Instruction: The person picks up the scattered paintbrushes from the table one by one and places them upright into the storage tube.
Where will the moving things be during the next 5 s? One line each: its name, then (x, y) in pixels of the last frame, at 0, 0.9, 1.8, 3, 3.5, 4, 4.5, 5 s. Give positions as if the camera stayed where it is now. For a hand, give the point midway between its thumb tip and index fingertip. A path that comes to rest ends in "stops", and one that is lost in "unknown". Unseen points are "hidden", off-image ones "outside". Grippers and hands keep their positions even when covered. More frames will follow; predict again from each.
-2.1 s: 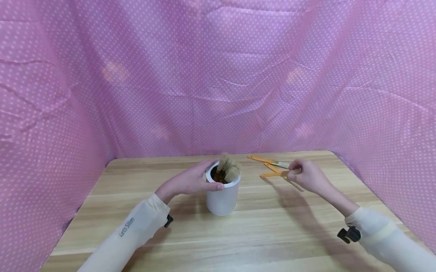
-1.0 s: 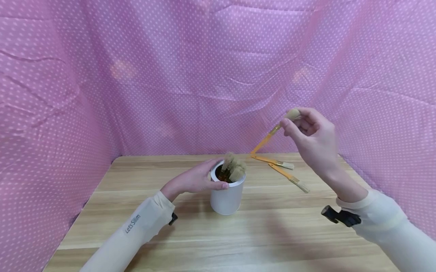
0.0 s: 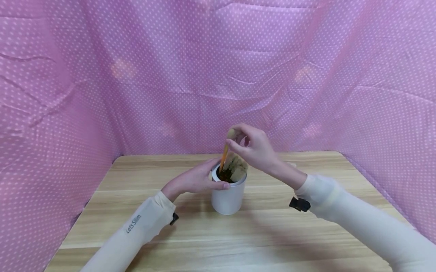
orange-handled paintbrush: (226, 152) (223, 165) hidden hidden hidden hidden hidden hidden
orange-handled paintbrush: (275, 162) (275, 162) (275, 162) (276, 161) (281, 156) (285, 151) (286, 140) (278, 141)
right hand: (224, 140) (218, 161) (262, 142) (282, 163) (286, 158) (285, 148) (282, 134) (274, 129)

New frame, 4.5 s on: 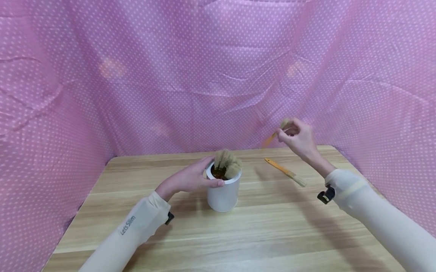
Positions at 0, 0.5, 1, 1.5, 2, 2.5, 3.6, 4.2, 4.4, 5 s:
orange-handled paintbrush: (275, 134) (266, 135) (250, 135) (227, 154) (225, 164) (226, 167) hidden hidden hidden hidden
orange-handled paintbrush: (285, 172) (285, 172) (285, 172) (285, 172) (285, 172) (285, 172) (285, 172) (285, 172) (286, 172) (288, 163)
right hand: (275, 130) (267, 125) (253, 126) (230, 149) (225, 158) (227, 166) (269, 169) (293, 180) (295, 181) (296, 164)

